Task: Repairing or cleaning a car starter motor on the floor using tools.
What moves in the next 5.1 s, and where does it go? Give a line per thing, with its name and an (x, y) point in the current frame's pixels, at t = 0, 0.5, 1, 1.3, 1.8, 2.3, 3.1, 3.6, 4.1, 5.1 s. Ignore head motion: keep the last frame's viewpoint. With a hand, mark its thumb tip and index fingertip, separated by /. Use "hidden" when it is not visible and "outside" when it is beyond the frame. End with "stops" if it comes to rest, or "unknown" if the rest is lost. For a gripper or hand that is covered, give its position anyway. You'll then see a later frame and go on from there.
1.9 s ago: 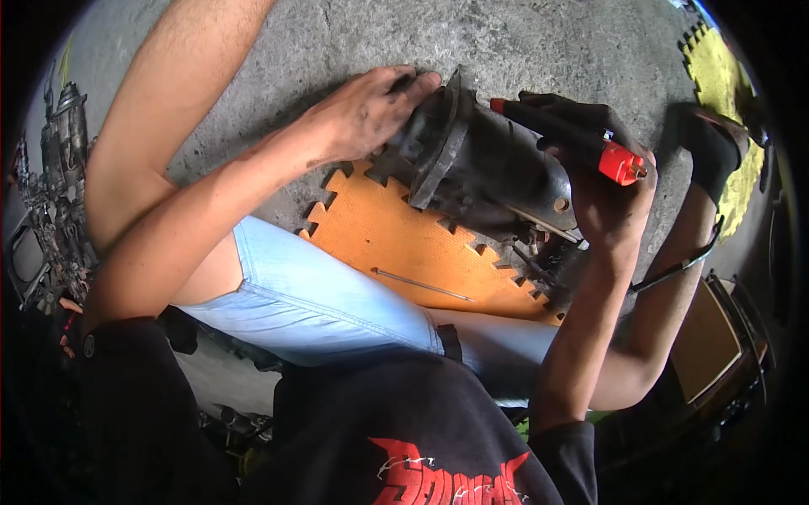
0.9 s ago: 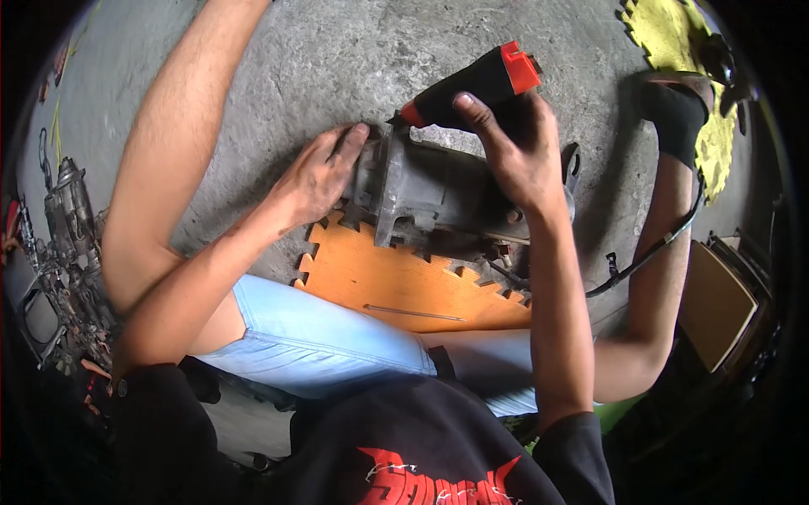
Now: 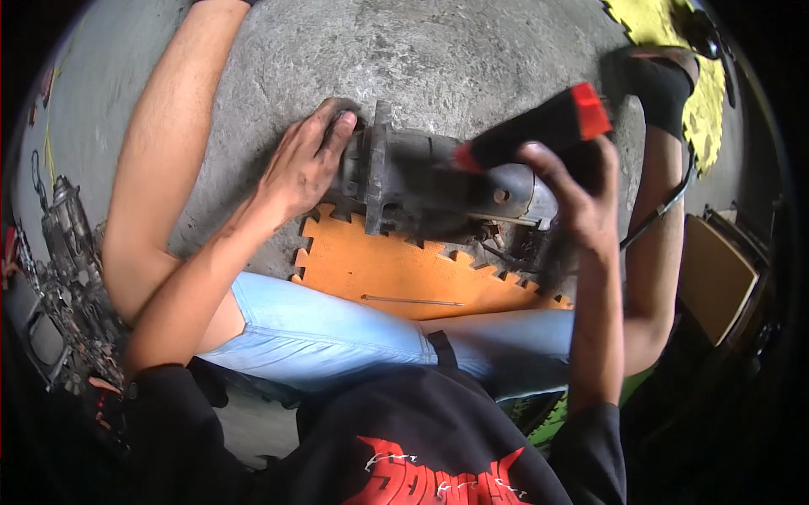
grey metal starter motor: (436, 179) (466, 190) (463, 186) (463, 186) (440, 175) (439, 176) (450, 187) (443, 183) (461, 190) (453, 189)
red and black utility knife: (533, 130) (584, 249) (441, 270) (440, 260) (460, 263) stops
left hand: (358, 111)/(342, 100) (367, 202)/(377, 133) (375, 180)/(398, 107) (413, 163)/(404, 91) (336, 118)/(332, 122) (331, 123)/(334, 158) (338, 134)/(337, 165) (329, 129)/(319, 146) (319, 195)/(330, 147) (325, 161)/(310, 135)
right hand: (519, 154)/(525, 136) (572, 265)/(595, 235) (463, 280)/(463, 274) (460, 275)/(462, 264) (546, 178)/(572, 150) (565, 173)/(561, 176) (569, 175)/(563, 175) (560, 176)/(562, 180) (565, 200)/(573, 202) (555, 199)/(564, 201)

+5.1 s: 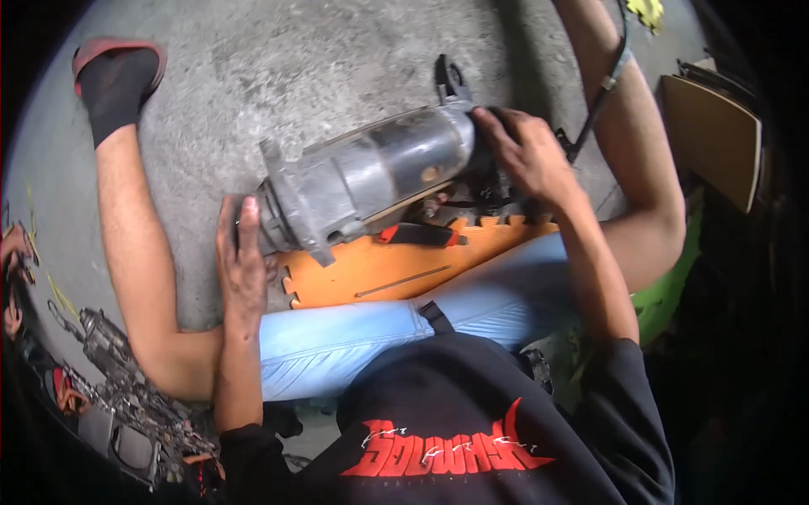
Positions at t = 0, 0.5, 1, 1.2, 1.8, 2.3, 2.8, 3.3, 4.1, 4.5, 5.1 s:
grey metal starter motor: (367, 177) (381, 152) (374, 157) (366, 161) (367, 167) (372, 167) (379, 127) (337, 67) (351, 48) (344, 34) (344, 34)
left hand: (255, 209)/(240, 190) (228, 150)/(225, 153) (223, 155)/(241, 170) (227, 169)/(248, 196) (222, 183)/(255, 192) (302, 217)/(282, 250) (274, 166)/(246, 218) (257, 43)/(230, 64) (216, 15)/(214, 19) (205, 75)/(200, 65) (201, 59)/(174, 34)
right hand: (480, 133)/(499, 127) (468, 141)/(487, 144) (472, 144)/(494, 108) (468, 239)/(469, 224) (428, 194)/(420, 195) (419, 182)/(427, 188) (428, 155)/(436, 141) (428, 41)/(433, 42) (523, 48)/(526, 30) (458, 195)/(459, 182) (428, 247)/(426, 223)

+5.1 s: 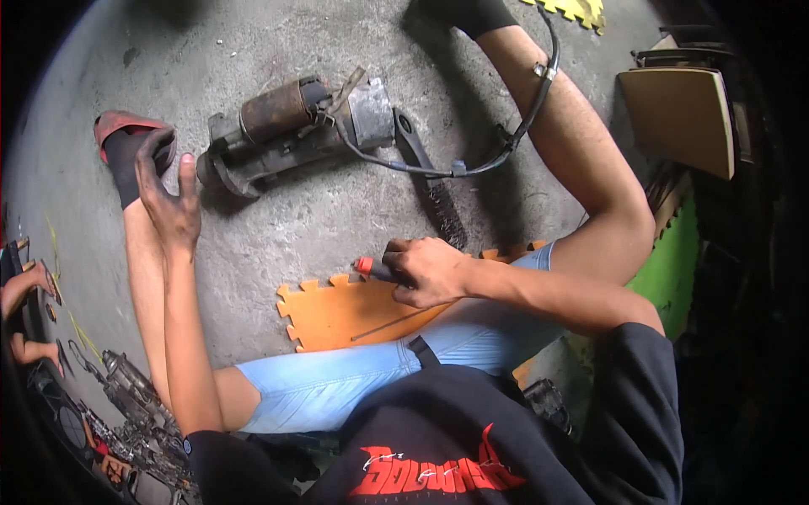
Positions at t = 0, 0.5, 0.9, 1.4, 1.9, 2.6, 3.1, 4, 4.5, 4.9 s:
grey metal starter motor: (298, 134) (298, 134) (298, 134) (298, 134) (298, 134) (298, 134) (279, 123) (295, 110) (283, 110) (295, 131)
black wire brush: (427, 179) (427, 179) (427, 172) (549, 32) (352, 81) (336, 77) (329, 72) (429, 169) (365, 115) (346, 98)
black cable with metal clip: (508, 151) (508, 151) (497, 176) (481, 191) (501, 152) (487, 131) stops
left hand: (191, 153)/(169, 132) (358, 169)/(373, 128) (365, 213)/(371, 174) (352, 221)/(353, 197) (340, 188)/(348, 181) (298, 91)/(254, 31) (299, 76)/(262, 67) (295, 53)/(259, 55) (297, 55)/(257, 56) (287, 95)/(261, 88)
right hand: (400, 289)/(397, 269) (428, 170)/(407, 159) (434, 156)/(426, 150) (570, 83)/(560, 33) (377, 139)/(368, 72) (381, 126)/(364, 63) (369, 126)/(362, 67) (436, 217)/(450, 165) (399, 186)/(392, 119) (382, 163)/(373, 95)

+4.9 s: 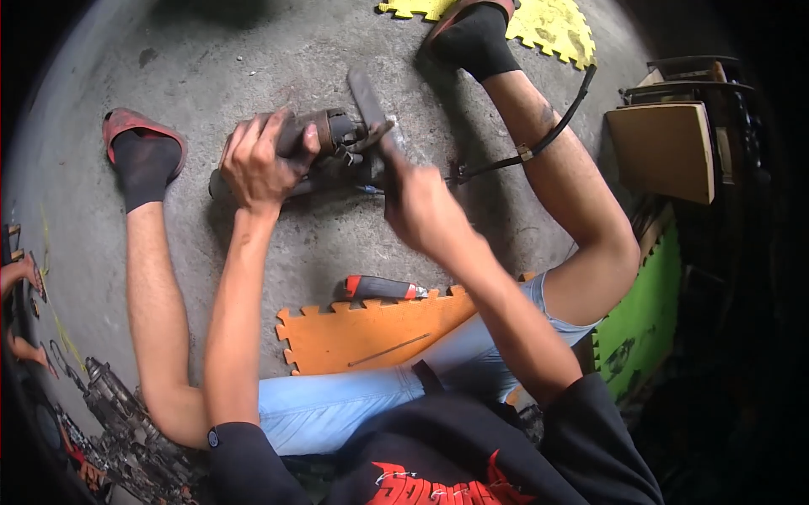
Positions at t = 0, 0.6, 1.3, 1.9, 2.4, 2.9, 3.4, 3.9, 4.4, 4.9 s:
grey metal starter motor: (313, 158) (325, 153) (329, 152) (338, 151) (333, 148) (333, 151) (317, 157) (331, 149) (330, 153) (325, 158)
black wire brush: (378, 133) (407, 156) (398, 100) (423, 155) (395, 109) (418, 148) (405, 175) (403, 150) (403, 158) (427, 176)
left hand: (313, 122)/(285, 111) (283, 119)/(280, 114) (269, 120)/(262, 124) (272, 113)/(266, 116) (261, 107)/(246, 106) (260, 109)/(246, 113) (251, 126)/(238, 126) (266, 116)/(253, 116) (261, 122)/(254, 125) (253, 116)/(240, 122)
right hand: (393, 195)/(390, 131) (428, 218)/(420, 161) (415, 122)/(400, 107) (445, 198)/(424, 144) (408, 147)/(395, 102) (421, 166)/(417, 140) (399, 210)/(407, 166) (397, 184)/(403, 143) (396, 191)/(403, 155) (432, 206)/(435, 164)

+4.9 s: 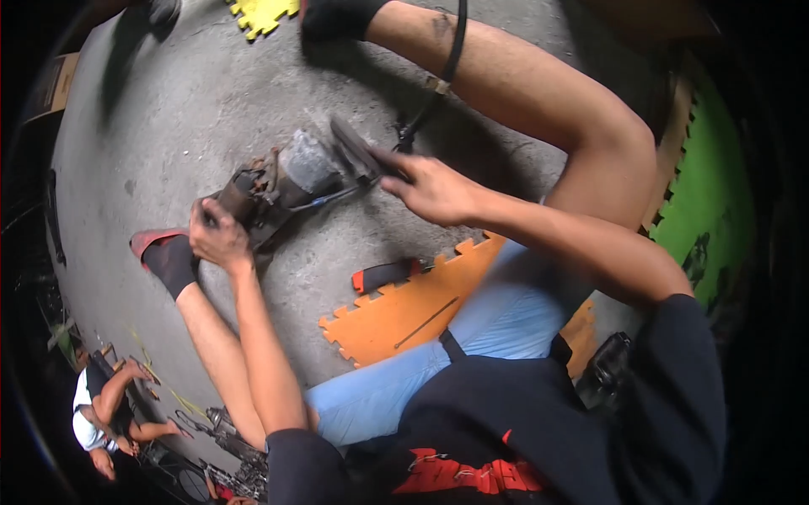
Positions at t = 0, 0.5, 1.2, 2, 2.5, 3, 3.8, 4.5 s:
grey metal starter motor: (276, 192) (275, 186) (271, 183) (268, 187) (268, 187) (273, 186) (249, 171) (241, 165)
black wire brush: (369, 154) (342, 154) (338, 144) (353, 175) (363, 128) (344, 147) (345, 144) (326, 141)
left hand: (207, 197)/(207, 201) (207, 198)/(210, 202) (207, 187)/(206, 190) (205, 193)/(203, 201) (203, 194)/(204, 201) (205, 194)/(206, 200) (190, 140)/(187, 156) (191, 128)/(184, 144)
right hand: (386, 181)/(375, 137) (356, 197)/(347, 150) (366, 195)/(350, 139) (367, 223)/(360, 168) (372, 158)/(357, 117) (356, 180)/(339, 135) (350, 186)/(355, 135) (321, 194)/(332, 145)

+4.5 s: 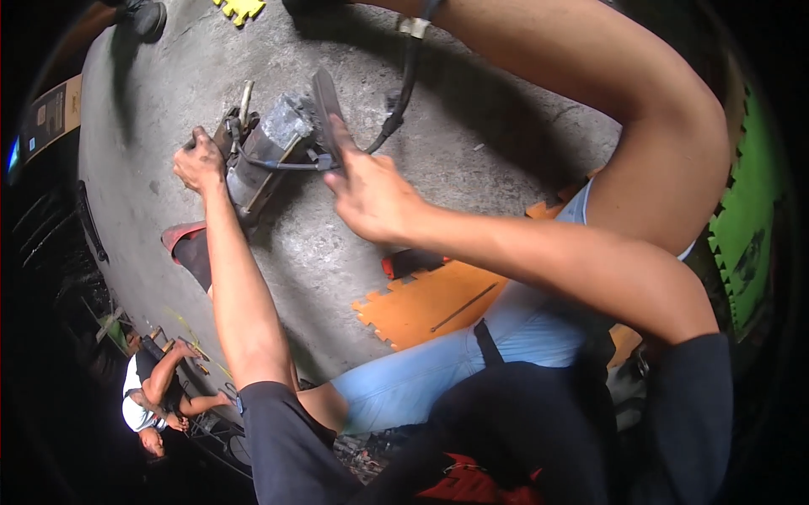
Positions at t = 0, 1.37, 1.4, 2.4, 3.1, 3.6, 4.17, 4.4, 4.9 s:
black wire brush: (331, 124) (303, 99) (303, 92) (318, 119) (342, 128) (339, 123) (291, 69) outside (353, 87)
black cable with metal clip: (393, 122) (393, 122) (393, 122) (393, 122) (393, 122) (393, 122) (393, 122) (386, 147) (175, 155)
left hand: (196, 129)/(194, 144) (204, 123)/(202, 137) (206, 123)/(203, 137) (200, 125)/(200, 136) (205, 125)/(204, 139) (205, 122)/(202, 136) (280, 133)/(270, 121) (420, 144)/(403, 133) (200, 132)/(153, 141)
right hand: (332, 183)/(341, 125) (319, 144)/(315, 95) (315, 137)/(313, 91) (364, 182)/(336, 114) (352, 177)/(353, 122) (350, 163)/(348, 111) (334, 123)/(329, 53) outside (370, 130)/(363, 77)

